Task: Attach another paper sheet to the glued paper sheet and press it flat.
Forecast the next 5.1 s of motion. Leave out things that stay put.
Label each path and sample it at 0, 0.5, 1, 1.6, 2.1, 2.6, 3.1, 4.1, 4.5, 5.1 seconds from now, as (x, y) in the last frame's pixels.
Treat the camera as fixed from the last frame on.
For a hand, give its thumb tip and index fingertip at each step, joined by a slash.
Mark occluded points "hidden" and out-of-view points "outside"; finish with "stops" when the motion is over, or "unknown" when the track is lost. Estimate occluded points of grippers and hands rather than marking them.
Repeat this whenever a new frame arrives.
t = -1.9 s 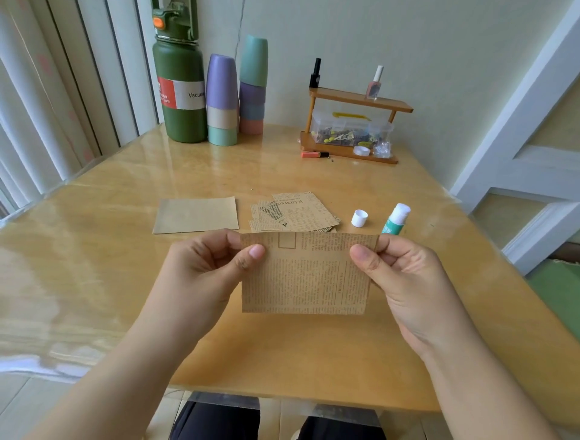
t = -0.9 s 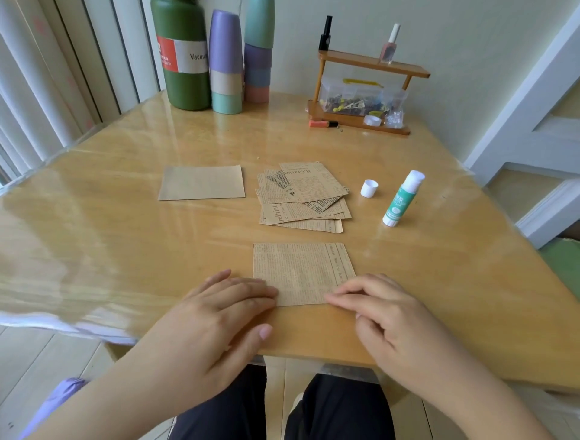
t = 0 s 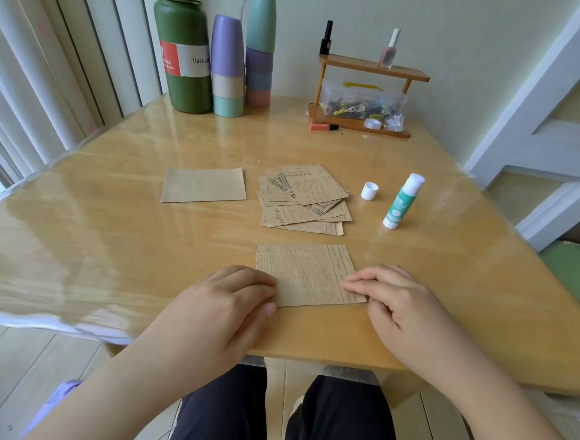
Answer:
left hand: (273, 303)/(274, 303) (275, 298)/(278, 290) (291, 288)/(293, 266) (294, 280)/(294, 245) (292, 284)/(290, 228) (292, 285)/(285, 229) (302, 256)/(298, 217) (289, 276)/(283, 223) (288, 270)/(288, 215) (314, 295)/(313, 236)
right hand: (372, 296)/(338, 287) (346, 290)/(313, 274) (319, 284)/(292, 247) (324, 269)/(311, 224) (320, 272)/(318, 232) (338, 267)/(335, 230) (300, 252)/(298, 219) (323, 260)/(328, 223) (330, 250)/(332, 210) (306, 287)/(306, 236)

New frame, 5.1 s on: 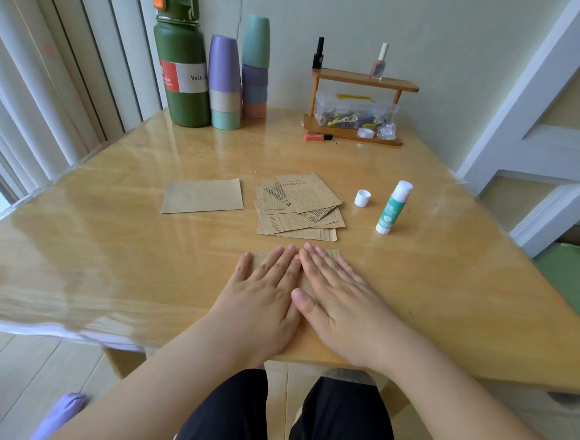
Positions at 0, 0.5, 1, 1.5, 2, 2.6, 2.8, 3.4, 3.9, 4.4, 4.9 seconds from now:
brown newsprint paper sheet: (302, 280) (302, 280) (302, 280) (302, 280) (302, 279) (302, 296) (304, 318) hidden hidden hidden hidden
left hand: (306, 297)/(306, 243) (267, 290)/(270, 235) (289, 306)/(292, 244) (281, 312)/(285, 257) (276, 307)/(284, 268) (285, 355)/(283, 298) (276, 381)/(280, 323) (283, 260)/(273, 280) (270, 270)/(267, 229) unknown
right hand: (299, 291)/(300, 242) (328, 281)/(323, 241) (322, 283)/(320, 231) (359, 263)/(352, 237) (366, 276)/(354, 251) (348, 267)/(338, 241) (352, 274)/(341, 248) (346, 278)/(337, 267) (329, 265)/(344, 259) (302, 291)/(307, 246) (319, 288)/(333, 236)

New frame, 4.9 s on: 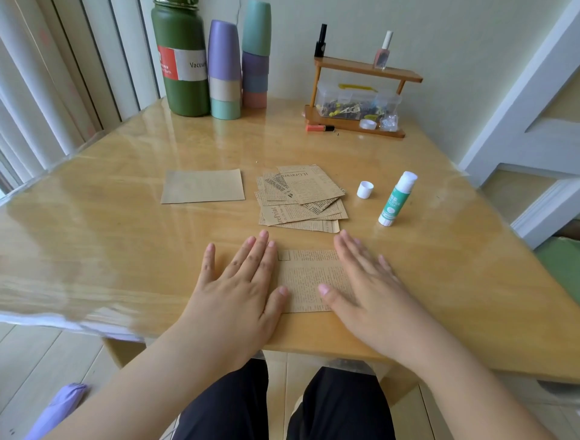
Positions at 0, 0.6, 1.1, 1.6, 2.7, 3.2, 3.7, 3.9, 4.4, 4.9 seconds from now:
brown newsprint paper sheet: (305, 280) (305, 280) (305, 280) (305, 280) (305, 280) (311, 281) (314, 304) (315, 303) (311, 279) (311, 281)
left hand: (283, 288)/(275, 227) (298, 294)/(294, 236) (281, 293)/(278, 234) (291, 282)/(287, 222) (293, 287)/(286, 230) (293, 308)/(298, 253) (291, 365)/(293, 315) (291, 361)/(290, 307) (295, 317)/(285, 282) (294, 318)/(287, 289)
right hand: (322, 280)/(336, 227) (304, 281)/(312, 236) (318, 281)/(326, 239) (316, 274)/(315, 222) (311, 275)/(318, 232) (372, 242)/(377, 203) (373, 257)/(371, 223) (374, 260)/(370, 225) (336, 275)/(339, 228) (331, 279)/(325, 227)

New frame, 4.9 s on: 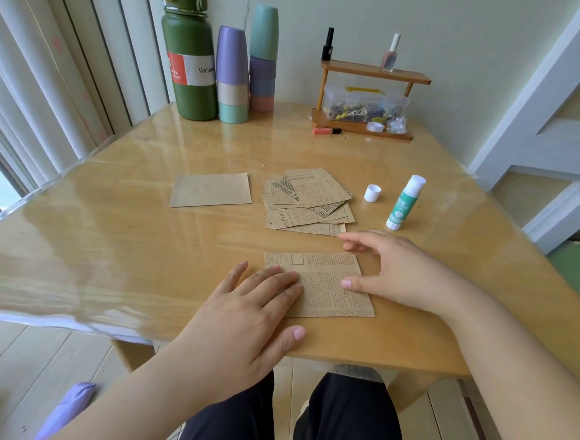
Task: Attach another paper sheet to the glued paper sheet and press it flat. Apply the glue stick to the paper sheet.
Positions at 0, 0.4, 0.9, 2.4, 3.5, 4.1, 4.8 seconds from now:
brown newsprint paper sheet: (318, 285) (318, 283) (318, 284) (249, 228) stops
green and white glue stick: (405, 203) (405, 203) (405, 203) (403, 200) (359, 236) (364, 242) (407, 220)
left hand: (301, 322)/(293, 292) (302, 316)/(296, 291) (307, 310)/(298, 285) (274, 279)/(279, 261) (273, 305)/(278, 296) (272, 304)/(278, 296) (278, 308)/(285, 293)
right hand: (337, 283)/(332, 230) (343, 268)/(343, 229) (356, 261)/(354, 232) (391, 210)/(395, 209) (346, 233)/(362, 239) (351, 236)/(370, 244) (401, 204)/(401, 216)

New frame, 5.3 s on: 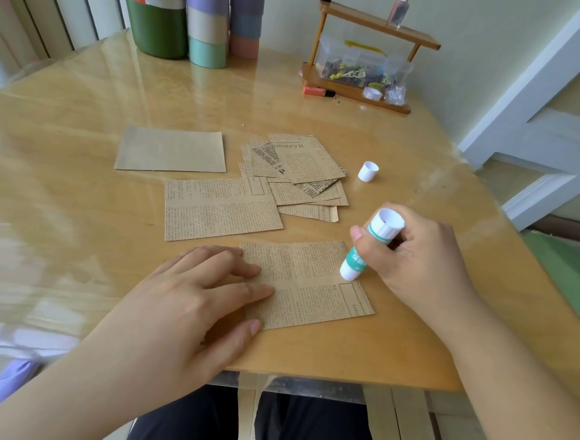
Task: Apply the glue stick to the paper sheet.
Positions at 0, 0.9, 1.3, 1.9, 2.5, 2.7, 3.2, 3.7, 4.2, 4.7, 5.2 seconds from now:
green and white glue stick: (371, 245) (373, 247) (349, 224) (361, 252) (327, 216) (336, 232) (326, 231) (318, 223) (328, 244) (293, 214) (323, 256)
left hand: (256, 322)/(268, 293) (260, 325)/(258, 289) (261, 327)/(254, 287) (260, 320)/(251, 284) (259, 321)/(252, 286) (259, 320)/(252, 285) (259, 319)/(247, 290) stops
right hand: (352, 232)/(377, 245) (352, 233)/(378, 248) (331, 208)/(361, 227) (342, 239)/(364, 252) (311, 199)/(333, 219) (317, 217)/(343, 237) (308, 213)/(335, 234) (301, 207)/(326, 226) (307, 229)/(336, 247) (277, 198)/(298, 215) (305, 240)/(325, 256)

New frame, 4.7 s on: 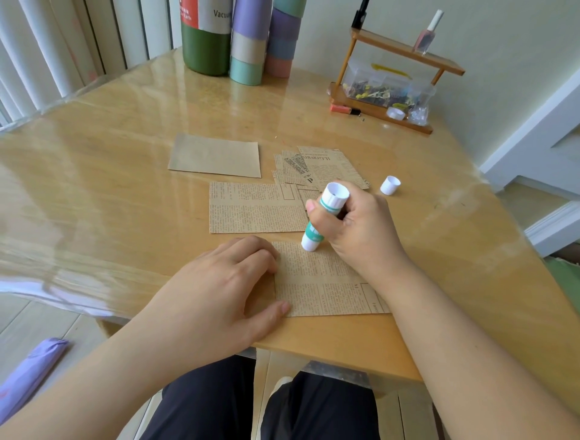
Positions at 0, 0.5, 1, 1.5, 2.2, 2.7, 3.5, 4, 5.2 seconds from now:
green and white glue stick: (324, 217) (350, 254) (308, 217) (330, 249) (289, 215) (300, 260) (309, 249) (327, 281) (352, 279)
left hand: (289, 305)/(274, 281) (287, 303)/(275, 280) (286, 303)/(273, 283) (287, 303)/(271, 283) (274, 292)/(267, 293) (255, 286)/(255, 297) (265, 287)/(271, 294) stops
right hand: (309, 202)/(328, 217) (335, 238)/(351, 254) (291, 203)/(315, 217) (314, 234)/(334, 251) (273, 202)/(297, 217) (280, 246)/(304, 261) (291, 233)/(315, 251) (307, 269)/(330, 283) (337, 264)/(355, 282)

